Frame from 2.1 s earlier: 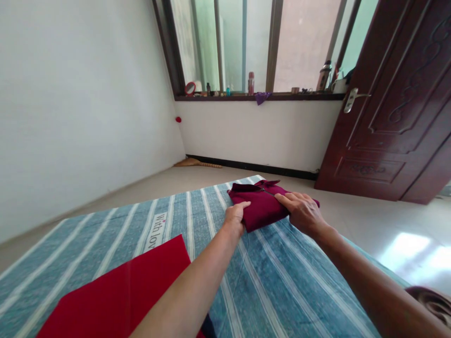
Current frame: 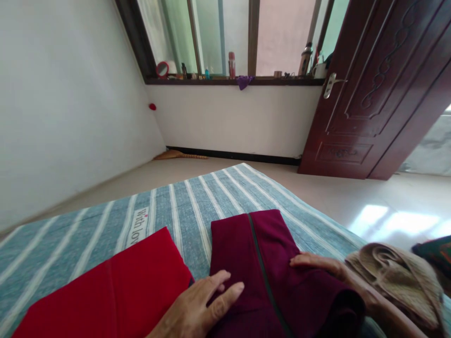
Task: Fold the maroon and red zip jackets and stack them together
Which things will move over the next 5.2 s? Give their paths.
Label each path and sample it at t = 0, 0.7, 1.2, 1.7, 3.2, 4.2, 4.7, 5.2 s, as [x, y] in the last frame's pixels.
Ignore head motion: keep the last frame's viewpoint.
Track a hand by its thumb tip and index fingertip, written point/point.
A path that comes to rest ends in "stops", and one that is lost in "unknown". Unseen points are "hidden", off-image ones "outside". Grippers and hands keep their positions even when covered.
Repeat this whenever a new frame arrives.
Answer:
maroon zip jacket: [271, 282] [277, 316] [253, 234] [259, 228] [249, 236] [250, 235] [247, 240] [244, 237]
left hand: [211, 329]/[235, 297] outside [229, 229]/[229, 228] [252, 234]/[254, 213] [219, 229]/[215, 225] [222, 234]/[222, 227] [220, 239]/[218, 224] [218, 235]/[217, 227]
right hand: [327, 294]/[297, 267] outside/[315, 317] [278, 219]/[279, 221] [274, 215]/[273, 216] [279, 223]/[277, 211] [278, 219]/[278, 208] [280, 226]/[276, 212] [275, 223]/[272, 218]

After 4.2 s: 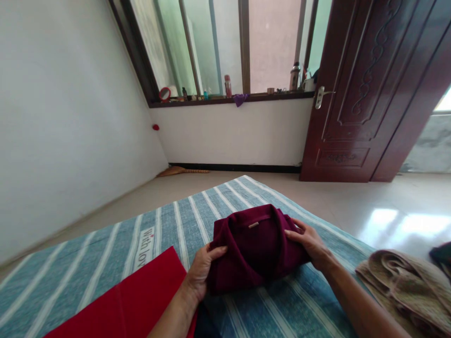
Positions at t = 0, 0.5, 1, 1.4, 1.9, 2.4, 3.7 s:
left hand: [229, 249]/[229, 242] [228, 255]/[224, 239] [225, 250]/[224, 243] [224, 249]/[221, 237] [225, 250]/[224, 240] stops
right hand: [284, 231]/[283, 218] [286, 237]/[280, 222] [281, 234]/[278, 229] [281, 234]/[277, 228] [281, 235]/[278, 230] [282, 235]/[277, 228] [283, 237]/[279, 232]

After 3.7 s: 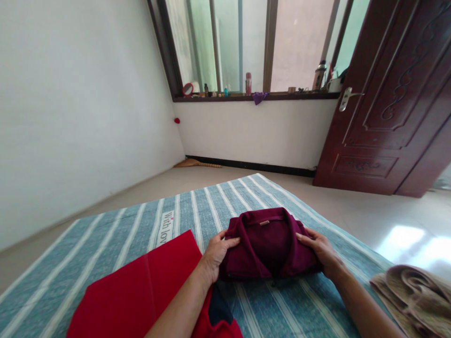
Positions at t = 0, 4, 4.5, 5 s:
maroon zip jacket: [270, 246] [266, 244] [251, 288] outside
left hand: [242, 239]/[237, 230] [240, 224]/[237, 227] [223, 300]/[193, 255] outside/[183, 337]
right hand: [295, 234]/[291, 230] [298, 250]/[296, 231] [300, 256]/[289, 234] unknown

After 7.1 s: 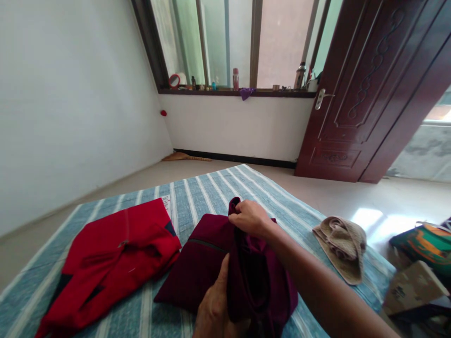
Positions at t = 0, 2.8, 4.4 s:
maroon zip jacket: [233, 268] [189, 256] [223, 270]
left hand: [241, 299]/[225, 255] [99, 220]/[110, 220] [204, 237]/[202, 234]
right hand: [235, 219]/[236, 222] [149, 288]/[144, 258] [212, 220]/[212, 225]

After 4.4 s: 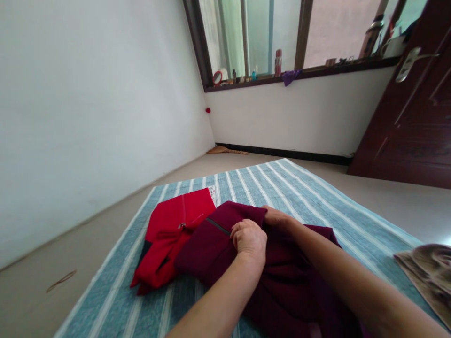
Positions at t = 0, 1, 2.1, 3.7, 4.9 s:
maroon zip jacket: [268, 268] [268, 270] [269, 267] [222, 250] [228, 250]
left hand: [249, 230]/[245, 225] [248, 241]/[247, 235] [244, 245]/[243, 228] [220, 278]/[223, 259] [200, 267]/[195, 270]
right hand: [255, 213]/[255, 218] [251, 222]/[242, 209] [338, 248]/[347, 236] [203, 217]/[206, 219] [235, 207]/[241, 211]

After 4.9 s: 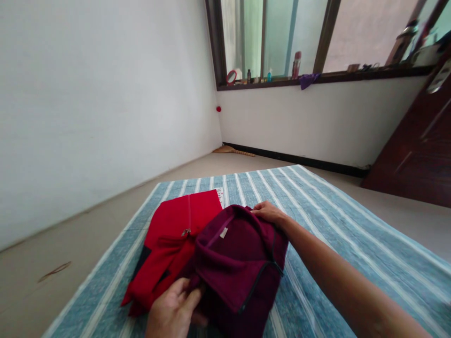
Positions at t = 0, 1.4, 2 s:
maroon zip jacket: [240, 266] [301, 274] [294, 274]
left hand: [208, 287]/[201, 288] [255, 258]/[245, 255] [254, 281]/[252, 281]
right hand: [248, 213]/[254, 218] [334, 231]/[341, 252] [331, 243]/[341, 255]

